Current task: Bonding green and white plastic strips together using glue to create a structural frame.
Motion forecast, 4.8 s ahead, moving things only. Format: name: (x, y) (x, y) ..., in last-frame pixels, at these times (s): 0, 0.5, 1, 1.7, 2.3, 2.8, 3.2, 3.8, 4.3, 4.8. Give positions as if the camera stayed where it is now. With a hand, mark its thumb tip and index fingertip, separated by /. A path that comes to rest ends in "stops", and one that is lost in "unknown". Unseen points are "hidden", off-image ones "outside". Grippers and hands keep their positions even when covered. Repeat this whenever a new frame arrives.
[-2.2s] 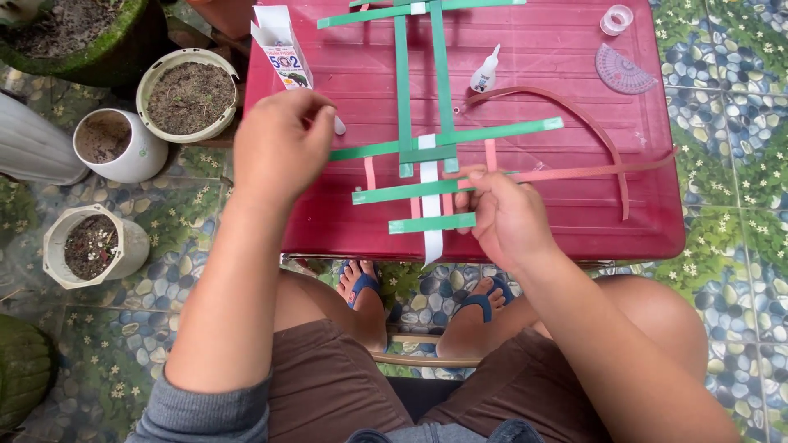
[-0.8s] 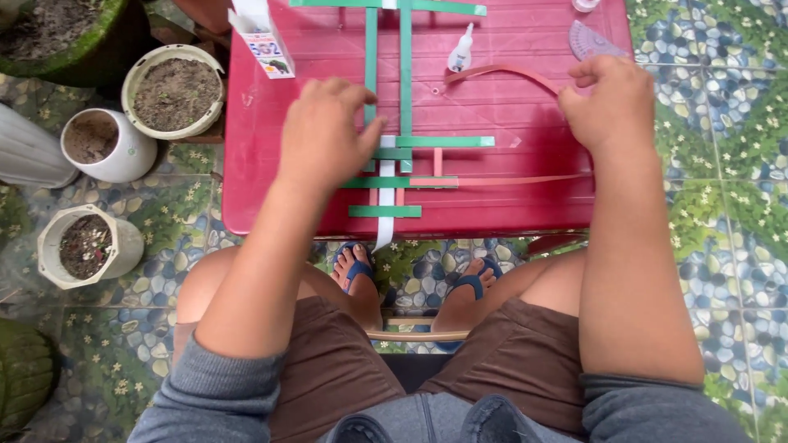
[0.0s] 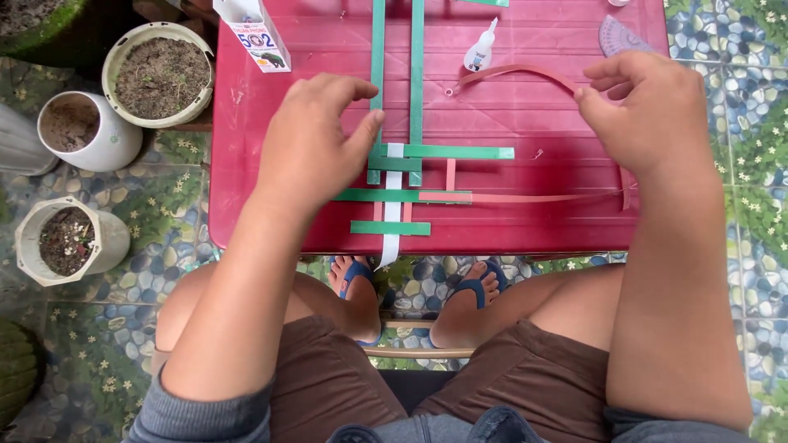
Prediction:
green, white and pink plastic strip frame: (396, 92) (396, 92) (396, 92) (415, 80) (370, 13) hidden hidden hidden outside outside
small white pointed glue cap: (320, 112) (320, 112) (320, 112) (320, 112) (320, 112) (320, 112) (330, 114) (479, 103) (614, 93) (614, 93)
left hand: (378, 113)/(371, 93) (388, 103)/(374, 66) (389, 74)/(359, 45) (395, 77)/(389, 14) unknown
right hand: (582, 92)/(588, 77) (584, 81)/(582, 75) (631, 70)/(624, 64) (640, 67)/(629, 61) outside (644, 69)/(631, 54) (318, 123)/(331, 91) (598, 69)/(596, 70) (644, 54)/(659, 55) (651, 51)/(656, 55)

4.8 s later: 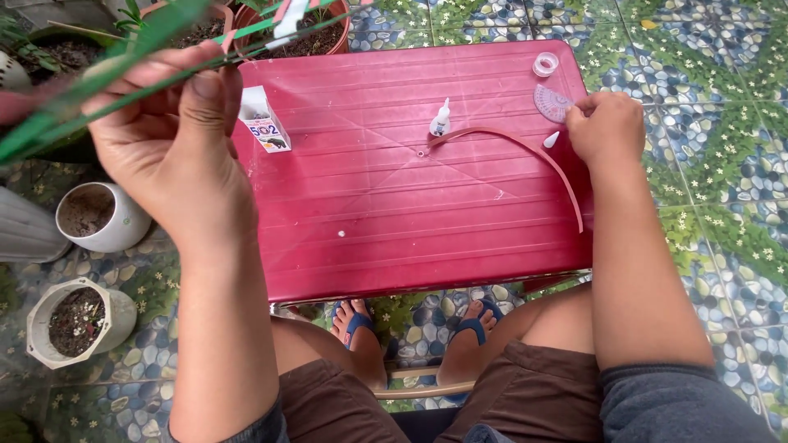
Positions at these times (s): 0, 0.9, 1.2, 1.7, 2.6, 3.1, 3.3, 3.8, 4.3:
green, white and pink plastic strip frame: (148, 68) (381, 165) (386, 167) (391, 168) (395, 173) (399, 178) stops
502 glue box: (264, 123) (264, 123) (264, 123) (264, 123) (264, 123) (275, 156) (275, 163) (336, 190) (418, 172)
left hand: (207, 68)/(155, 79) (360, 137)/(358, 150) (369, 143)/(369, 153) (370, 146)/(377, 156) (338, 154)/(362, 151) (282, 207)/(266, 167) (262, 203)/(258, 172) (311, 170)/(321, 163) (401, 170)/(414, 164)
right hand: (571, 108)/(577, 110) (525, 111)/(494, 110) (499, 131)/(486, 126) (496, 136)/(488, 132) (493, 143)/(485, 138) (495, 141)/(485, 136) (494, 141)/(484, 135) (436, 186)/(427, 157) (416, 203)/(415, 168)

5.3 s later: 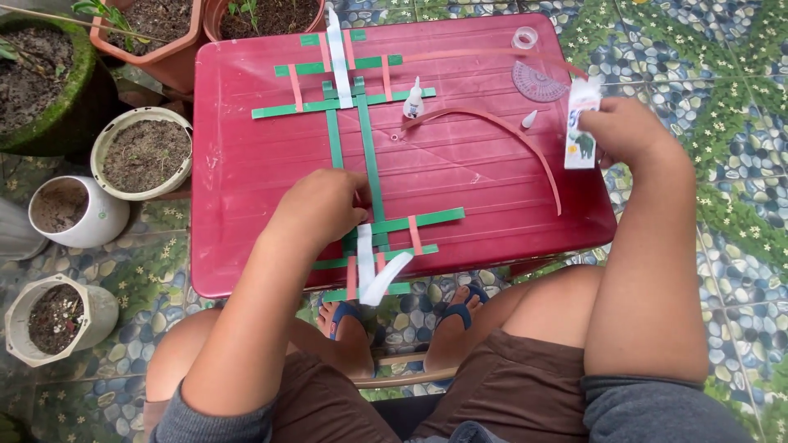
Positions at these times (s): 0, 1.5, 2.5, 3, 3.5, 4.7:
left hand: (361, 213)/(365, 203) (393, 239)/(367, 219) (256, 313)/(295, 242) (372, 328)/(366, 265) (330, 257)/(354, 217) (404, 287)/(392, 250)
right hand: (589, 126)/(576, 131) (570, 65)/(541, 97) (519, 105)/(513, 112) (512, 119)/(505, 124) (510, 119)/(505, 127) (496, 124)/(485, 129)

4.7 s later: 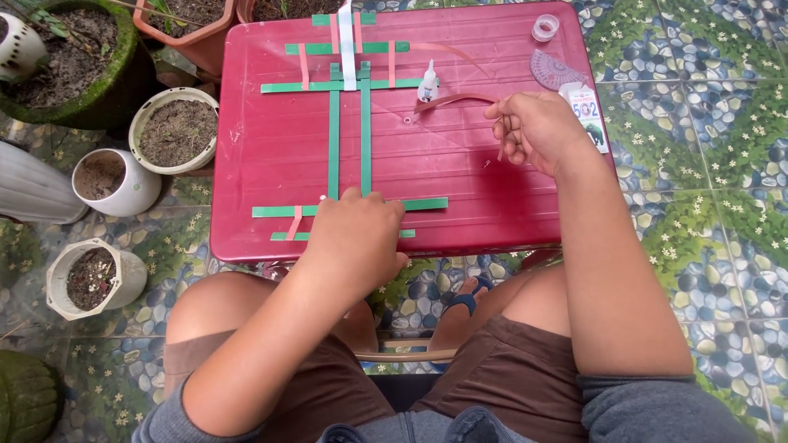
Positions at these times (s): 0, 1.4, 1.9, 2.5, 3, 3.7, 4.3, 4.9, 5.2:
green, white and pink plastic strip frame: (350, 141) (359, 150) (356, 138) (353, 126) (348, 129) (339, 129) (327, 126) stops
small white glue bottle: (428, 85) (428, 85) (428, 85) (428, 85) (428, 85) (428, 85) (522, 38) (545, 69) (542, 70)
left hand: (400, 257)/(391, 223) (341, 229)/(343, 223) (345, 170)/(346, 145) (356, 173)/(381, 177) (374, 193)/(371, 189) (377, 184)/(373, 180) (363, 183)/(357, 178) (357, 184)/(350, 183) (356, 183)/(349, 185)
right hand: (502, 107)/(492, 111) (500, 106)/(490, 111) (492, 109)/(481, 111) (480, 117)/(472, 119) (476, 127)/(469, 124) (451, 98)/(449, 87) (501, 51)/(511, 55) (534, 74)/(554, 82) (527, 82)/(554, 87)

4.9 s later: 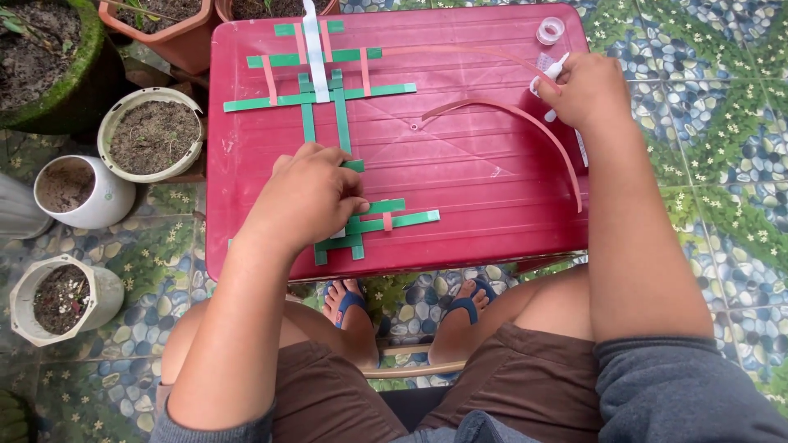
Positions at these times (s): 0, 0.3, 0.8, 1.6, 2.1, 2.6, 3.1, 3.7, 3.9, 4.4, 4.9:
small white glue bottle: (549, 76) (547, 78) (535, 90) (520, 109) (529, 107) (590, 55) (587, 60) (595, 56) (592, 58) (592, 53) (576, 53)
right hand: (539, 82)/(559, 90) (533, 91)/(559, 96) (549, 64)/(560, 101) (538, 118)/(512, 100) (519, 116)/(520, 103) (595, 51)/(596, 55) (592, 57)/(589, 60) (602, 47)/(604, 50) (594, 51)/(599, 48) (580, 62)/(596, 61) (565, 61)/(577, 66)

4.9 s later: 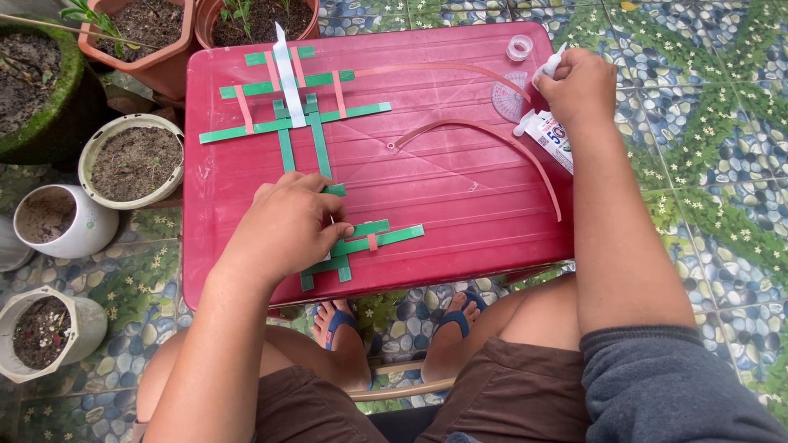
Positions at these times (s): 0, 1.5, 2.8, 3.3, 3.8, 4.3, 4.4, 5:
small white glue bottle: (548, 69) (527, 83) stops
left hand: (350, 228)/(339, 225) (352, 227)/(343, 216) (346, 228)/(344, 222) (343, 234)/(340, 230) (286, 157)/(279, 174) (320, 208)/(325, 188) (321, 205)/(325, 178) (311, 168)/(315, 180)
right hand: (539, 77)/(550, 82) (453, 150)/(449, 155) (403, 214)/(404, 203) (397, 209)/(398, 204) (394, 214)/(395, 215) (399, 213)/(398, 210) (399, 214)/(398, 209) (438, 178)/(433, 184)

